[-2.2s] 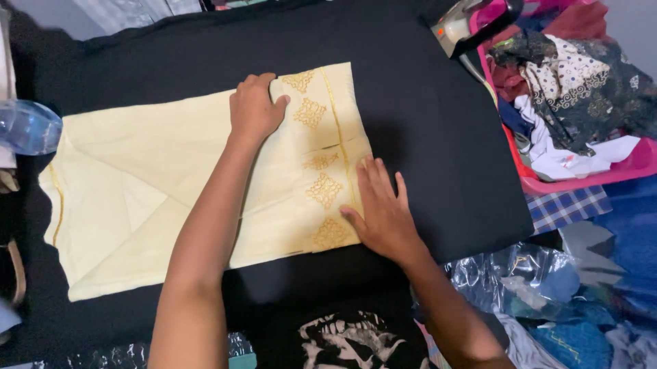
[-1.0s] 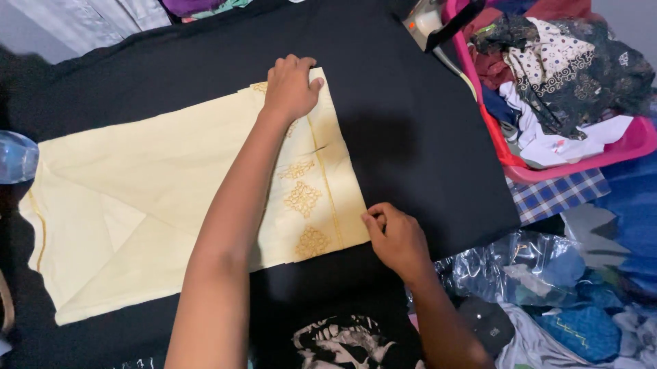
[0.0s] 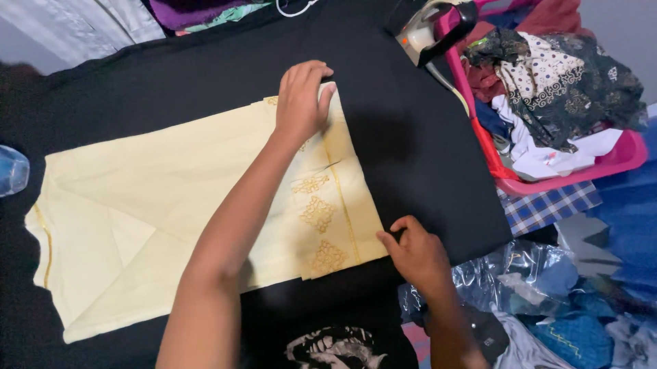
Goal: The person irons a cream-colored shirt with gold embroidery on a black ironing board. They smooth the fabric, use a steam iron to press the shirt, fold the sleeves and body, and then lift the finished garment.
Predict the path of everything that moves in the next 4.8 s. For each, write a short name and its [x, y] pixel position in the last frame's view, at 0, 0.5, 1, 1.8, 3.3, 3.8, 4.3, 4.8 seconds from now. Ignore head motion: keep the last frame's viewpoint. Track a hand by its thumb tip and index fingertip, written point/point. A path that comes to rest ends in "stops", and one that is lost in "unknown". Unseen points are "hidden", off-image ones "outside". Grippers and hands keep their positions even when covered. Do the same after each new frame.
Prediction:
cream shirt with gold embroidery: [203, 213] [224, 228] stops
chrome iron with black handle: [433, 31] [433, 31] outside [333, 114] [327, 117] [332, 143] [338, 145] [344, 144]
left hand: [331, 85]/[330, 73] [297, 134]/[274, 100] [293, 140]/[267, 104] [293, 161]/[231, 113] [287, 161]/[253, 111] [265, 142]/[255, 110] [235, 123]/[232, 105] [340, 212]/[338, 186]
right hand: [380, 236]/[395, 235] [457, 56]/[491, 29] outside [308, 110]/[335, 91] [293, 99]/[329, 92] [308, 153]/[334, 131] [307, 149]/[337, 130] [307, 146]/[336, 128]

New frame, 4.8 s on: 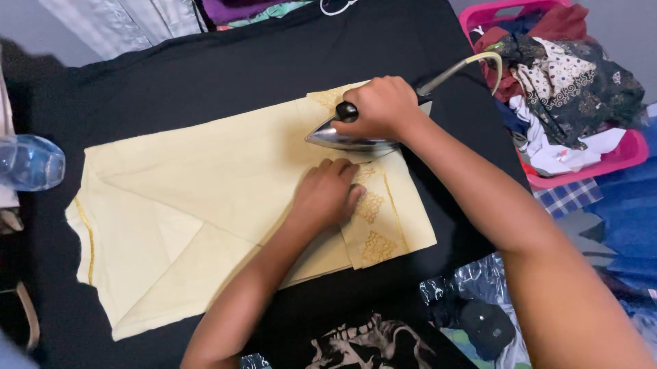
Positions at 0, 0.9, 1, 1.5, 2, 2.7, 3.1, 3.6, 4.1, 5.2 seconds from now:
chrome iron with black handle: [368, 127] [372, 128] [372, 128] [373, 123] [416, 143] [423, 188] [404, 206] [398, 230] [399, 231] [406, 230]
left hand: [360, 191]/[357, 168] [351, 182]/[342, 178] [347, 176]/[339, 170] [342, 173]/[331, 168] [342, 174]/[335, 174] [337, 182]/[331, 182] [336, 182]/[328, 182] [332, 184]/[325, 182] [333, 184]/[324, 182] [337, 268]/[320, 223]
right hand: [332, 128]/[359, 112] [343, 127]/[362, 119] [342, 127]/[362, 121] [340, 119]/[363, 112] [395, 132]/[424, 123] [402, 181]/[430, 175] [382, 218]/[407, 205] [379, 264]/[393, 237] [375, 258]/[399, 238] [392, 249]/[419, 234]

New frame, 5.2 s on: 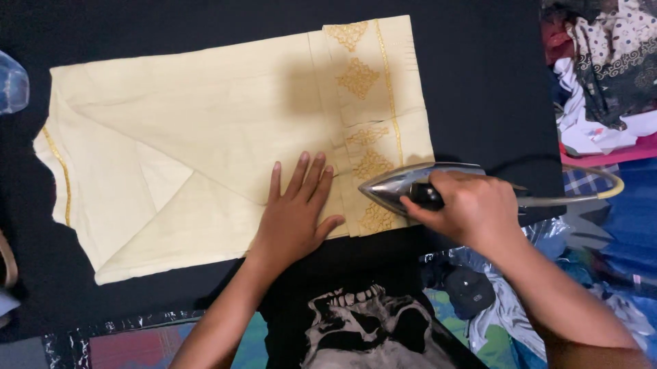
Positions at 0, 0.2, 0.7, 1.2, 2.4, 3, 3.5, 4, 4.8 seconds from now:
cream shirt with gold embroidery: [242, 148] [242, 148] [242, 148] [242, 148] [242, 148] [242, 148] [242, 148] [251, 145] [302, 157]
chrome iron with black handle: [429, 191] [425, 188] [430, 176] [482, 166] [563, 65] [539, 70] stops
left hand: [345, 220]/[332, 170] [360, 225]/[350, 176] [359, 224]/[356, 181] [360, 221]/[358, 179] [359, 222]/[354, 167] [360, 226]/[352, 170] [369, 134]/[365, 101] [398, 43]/[398, 7] [457, 34]/[457, 25]
right hand: [409, 209]/[441, 197] [402, 200]/[436, 190] [412, 174]/[443, 163] [480, 148]/[506, 153] [609, 93]/[594, 83] [460, 173]/[465, 157] [418, 199]/[427, 197] [420, 195]/[437, 211] [484, 199]/[477, 205]

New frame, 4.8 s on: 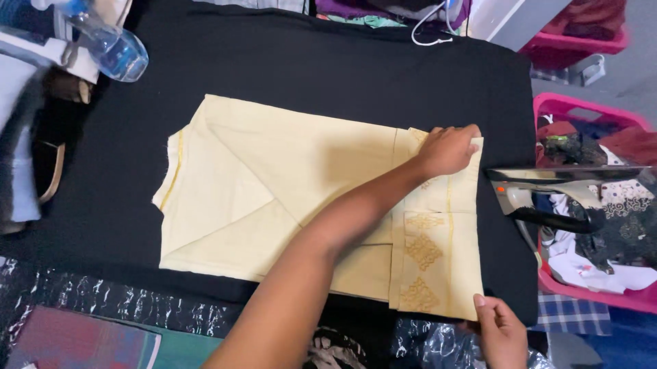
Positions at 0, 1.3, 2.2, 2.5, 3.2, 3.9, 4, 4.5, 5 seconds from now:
cream shirt with gold embroidery: [320, 205] [267, 199] [266, 199] [269, 196] [268, 194] [269, 198] [266, 198] [268, 194] [260, 194]
left hand: [474, 147]/[475, 140] [227, 87]/[228, 84] [197, 105]/[200, 100] [203, 103]/[205, 99] [213, 119]/[204, 96] [343, 119]/[341, 106] [350, 122]/[347, 110] [352, 121]/[341, 119] [342, 116]/[329, 120]
right hand: [480, 298]/[473, 304] [216, 304]/[214, 290] [172, 292]/[175, 287] [173, 282]/[178, 283] [311, 293]/[316, 283] [332, 300]/[334, 274] [331, 300]/[330, 276] [329, 280]/[331, 284] [312, 277]/[330, 296]

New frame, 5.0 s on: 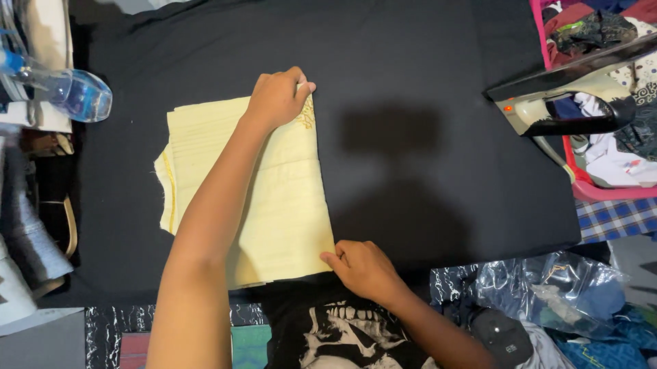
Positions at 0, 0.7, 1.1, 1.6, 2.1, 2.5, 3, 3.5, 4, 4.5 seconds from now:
cream shirt with gold embroidery: [248, 189] [317, 173] [361, 167] [356, 174] stops
chrome iron with black handle: [565, 98] [565, 98] [565, 98] [565, 98] [565, 98] [565, 98] [587, 92] [493, 78] [429, 121] [416, 127]
left hand: [311, 83]/[300, 91] [377, 56]/[366, 64] [422, 54]/[411, 57] [389, 151]/[377, 110] [364, 190]/[334, 142] [369, 194]/[337, 145] [367, 187]/[336, 138] [357, 179]/[319, 136] [351, 189]/[306, 142] [351, 193]/[305, 147]
right hand: [324, 255]/[345, 269] [406, 234]/[428, 251] [454, 227]/[469, 249] [406, 188]/[431, 148] [379, 184]/[408, 138] [406, 182]/[435, 134] [617, 119]/[632, 108] [495, 58]/[525, 56] [399, 105]/[423, 99] [380, 125]/[410, 120]

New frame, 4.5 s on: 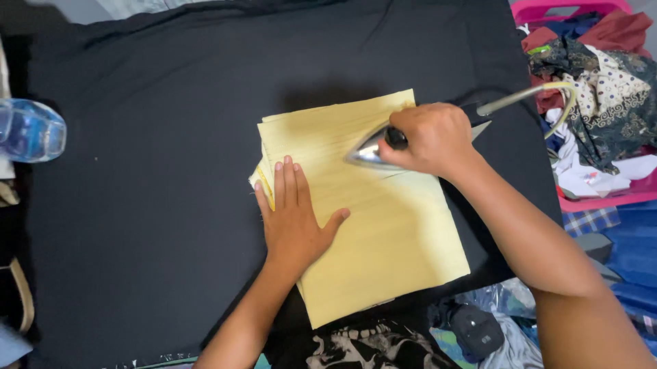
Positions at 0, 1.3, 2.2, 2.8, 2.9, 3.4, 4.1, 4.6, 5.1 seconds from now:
chrome iron with black handle: [413, 146] [399, 142] [342, 150] [334, 121] [346, 118] [415, 135] [419, 117] [411, 113] [419, 125]
left hand: [349, 212]/[297, 166] [299, 142]/[283, 112] [270, 118]/[260, 95] [250, 126]/[255, 103] [274, 138]/[276, 112] [297, 144]/[279, 115] stops
right hand: [377, 143]/[405, 137] [372, 146]/[393, 131] [309, 166]/[334, 151] [300, 105]/[323, 94] [305, 108]/[330, 96] [382, 131]/[406, 121] [392, 96]/[415, 94] [382, 101]/[403, 95] [390, 113]/[412, 105]

